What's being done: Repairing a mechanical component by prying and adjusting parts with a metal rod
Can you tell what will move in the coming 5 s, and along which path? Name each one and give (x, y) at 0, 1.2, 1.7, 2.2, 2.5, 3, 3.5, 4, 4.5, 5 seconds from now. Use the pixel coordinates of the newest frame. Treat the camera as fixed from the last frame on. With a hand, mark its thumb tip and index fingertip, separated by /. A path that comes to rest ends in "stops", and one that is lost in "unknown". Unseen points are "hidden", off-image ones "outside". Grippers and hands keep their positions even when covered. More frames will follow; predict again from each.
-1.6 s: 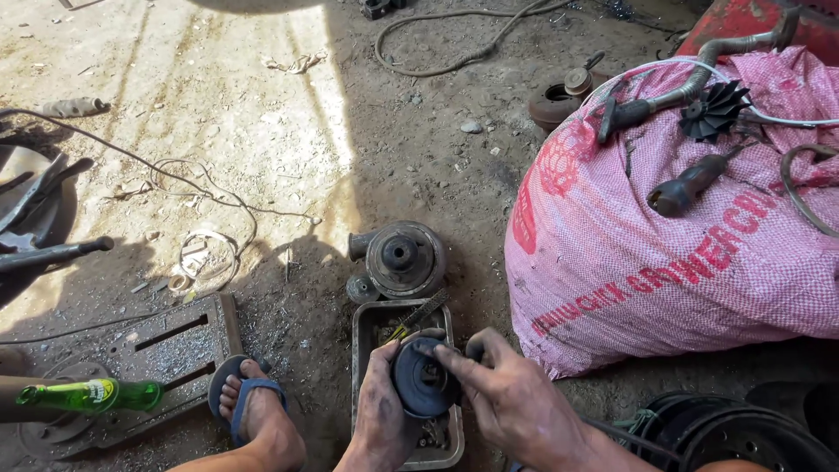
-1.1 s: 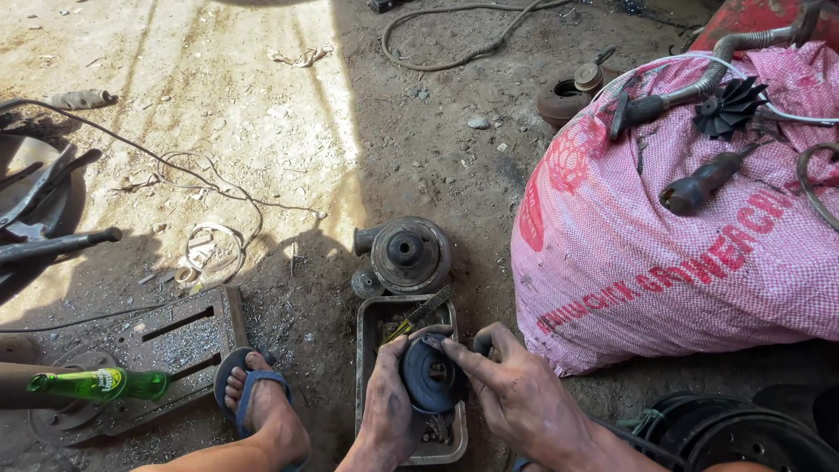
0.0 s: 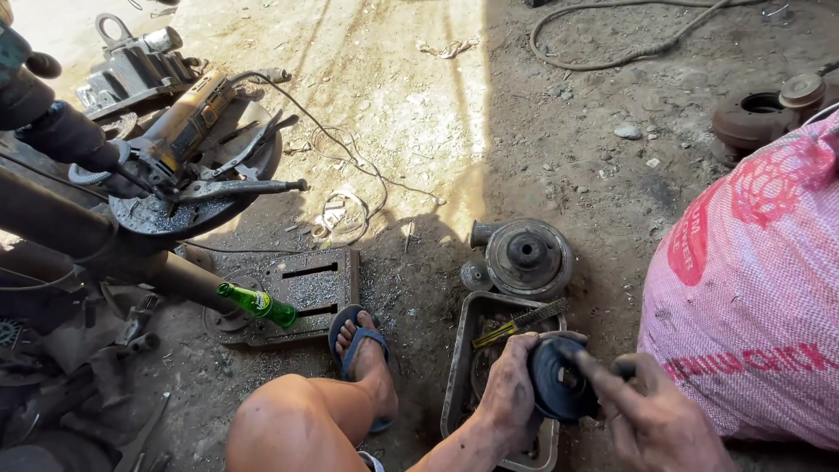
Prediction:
round dark metal part with center hole: (564, 376) (547, 373) (548, 379) (546, 371) (543, 375) (543, 376) stops
long thin metal rod: (624, 371) outside (772, 471) outside outside outside outside outside outside outside
left hand: (532, 334)/(581, 337) (523, 330)/(567, 332) (530, 335)/(575, 341) (515, 331)/(567, 329) (517, 335)/(558, 332) (522, 339)/(561, 331) (521, 339)/(563, 334) (526, 343)/(567, 337) stops
right hand: (603, 401)/(581, 356) (591, 418)/(555, 365) (603, 425)/(565, 378) (613, 399)/(582, 352) (595, 406)/(563, 355) (588, 404)/(560, 357) (580, 408)/(551, 358) (584, 409)/(548, 359) (582, 417)/(548, 364) (575, 412)/(550, 364)

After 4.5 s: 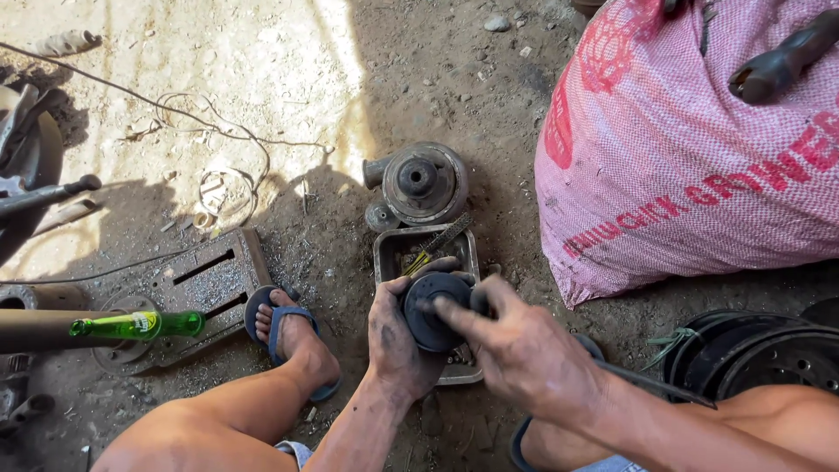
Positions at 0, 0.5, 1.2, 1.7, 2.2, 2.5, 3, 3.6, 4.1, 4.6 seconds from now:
round dark metal part with center hole: (438, 311) (440, 313) (434, 292) (431, 303) (434, 307) (437, 309) (437, 311) (438, 308) (435, 296) (433, 305)
long thin metal rod: (613, 370) (617, 375) (628, 361) (612, 363) (613, 373) (628, 372) (624, 373) (613, 373) (654, 364) (614, 377)
left hand: (408, 280)/(453, 262) (409, 282)/(456, 263) (411, 263)/(432, 250) (400, 272)/(451, 255) (406, 278)/(453, 260) (409, 278)/(460, 261) (410, 281)/(463, 265) (408, 277)/(460, 263) (401, 278)/(443, 255) (405, 276)/(444, 263)
right hand: (478, 336)/(431, 298) (470, 335)/(433, 297) (480, 320)/(443, 289) (474, 340)/(427, 305) (466, 342)/(426, 311) (467, 325)/(432, 294) (473, 327)/(437, 295) (461, 344)/(427, 314) (487, 309)/(451, 277) (470, 342)/(431, 308)

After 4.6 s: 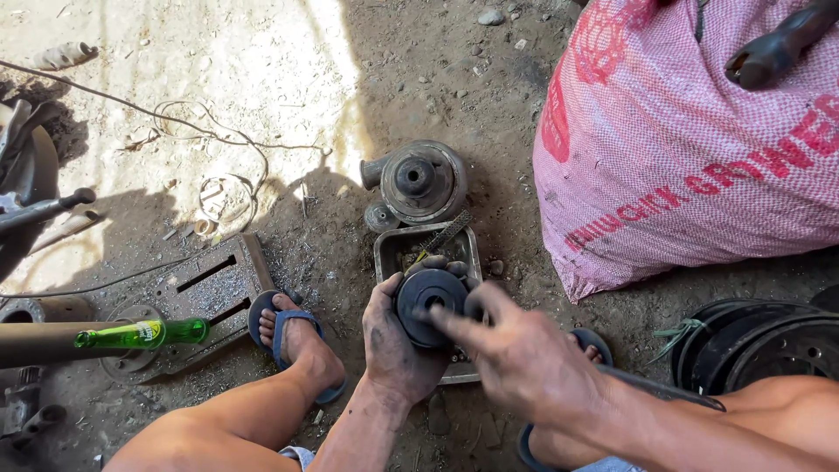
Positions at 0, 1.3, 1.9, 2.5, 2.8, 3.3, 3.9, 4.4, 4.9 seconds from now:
long thin metal rod: (616, 375) (617, 373) (662, 370) (641, 379) (640, 383) (667, 392) (631, 383) (653, 371) (644, 397)
left hand: (401, 278)/(441, 263) (409, 280)/(451, 263) (396, 266)/(422, 251) (403, 275)/(437, 260) (401, 277)/(440, 265) (410, 280)/(444, 265) (405, 276)/(446, 267) (383, 272)/(430, 254) (398, 276)/(434, 258)
right hand: (469, 343)/(429, 310) (474, 337)/(432, 303) (488, 302)/(456, 270) (470, 326)/(436, 293) (466, 336)/(428, 304) (470, 328)/(434, 297) (469, 345)/(426, 313) (488, 312)/(448, 281) (466, 346)/(423, 314)

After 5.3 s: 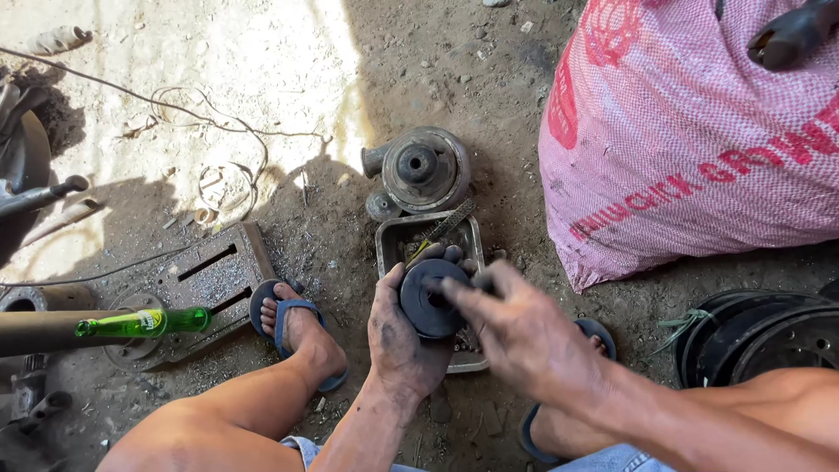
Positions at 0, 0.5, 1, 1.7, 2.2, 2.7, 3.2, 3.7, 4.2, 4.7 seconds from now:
round dark metal part with center hole: (435, 298) (436, 300) (436, 301) (361, 263) (349, 262) (354, 265) (392, 278) (408, 286) (407, 291) (409, 294)
long thin metal rod: (482, 282) (479, 292) (477, 295) (617, 250) (596, 243) (594, 277) (508, 250) (391, 307) (395, 288) (398, 283)
left hand: (402, 268)/(439, 249) (403, 271)/(440, 253) (402, 270)/(441, 252) (314, 245)/(331, 246) (305, 245)/(325, 236) (309, 244)/(343, 222) (355, 251)/(382, 245) (377, 259)/(416, 238) (379, 268)/(415, 247) (383, 270)/(417, 250)
right hand: (480, 317)/(434, 281) (473, 326)/(435, 292) (473, 328)/(432, 295) (538, 267)/(542, 277) (525, 243)/(525, 262) (503, 274)/(503, 281) (487, 259)/(471, 244) (444, 345)/(399, 312) (431, 323)/(400, 286) (432, 316)/(405, 282)

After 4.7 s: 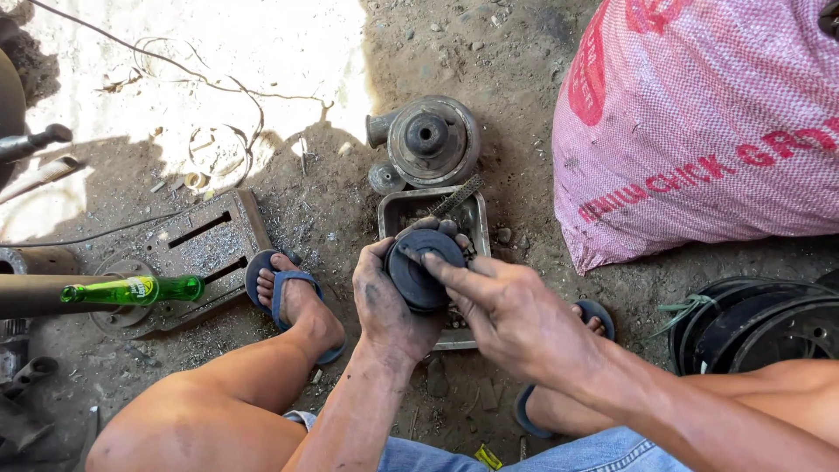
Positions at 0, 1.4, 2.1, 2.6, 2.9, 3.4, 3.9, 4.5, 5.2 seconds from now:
round dark metal part with center hole: (425, 269) (417, 259) (411, 257) (430, 257) (425, 257) (432, 253) stops
long thin metal rod: (417, 257) (411, 276) (431, 248) (435, 246) (431, 255) (460, 265) (475, 245) (475, 248) (470, 267)
left hand: (398, 243)/(435, 223) (378, 222)/(420, 208) (371, 225)/(410, 208) (376, 221)/(431, 208) (385, 224)/(429, 209) (392, 217)/(436, 205) (407, 230)/(427, 204) (395, 222)/(427, 205) (398, 222)/(429, 204)
right hand: (451, 294)/(423, 257) (464, 315)/(417, 279) (478, 292)/(439, 250) (476, 285)/(440, 240) (469, 300)/(435, 252) (472, 293)/(451, 242) (486, 267)/(466, 225) (484, 272)/(467, 225) (475, 289)/(454, 238)

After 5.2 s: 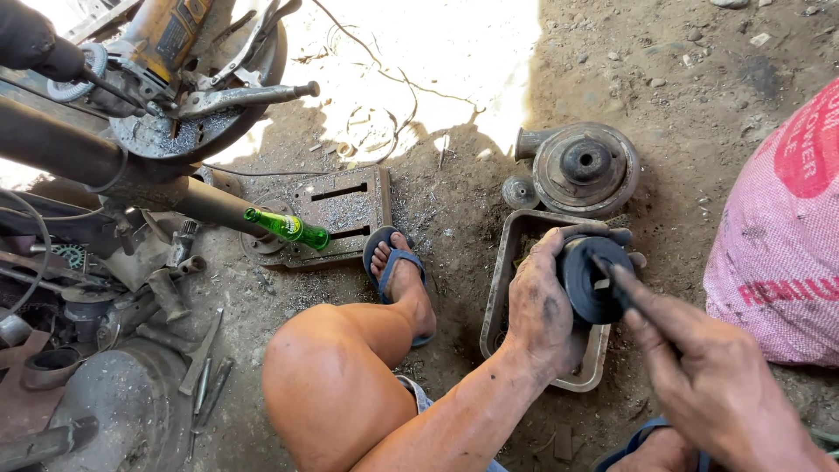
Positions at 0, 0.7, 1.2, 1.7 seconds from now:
long thin metal rod: (629, 304) (639, 285) (637, 283) (619, 290)
right hand: (629, 328)/(619, 270) (642, 313)/(636, 251) (644, 311)/(633, 256) (625, 325)/(615, 258)

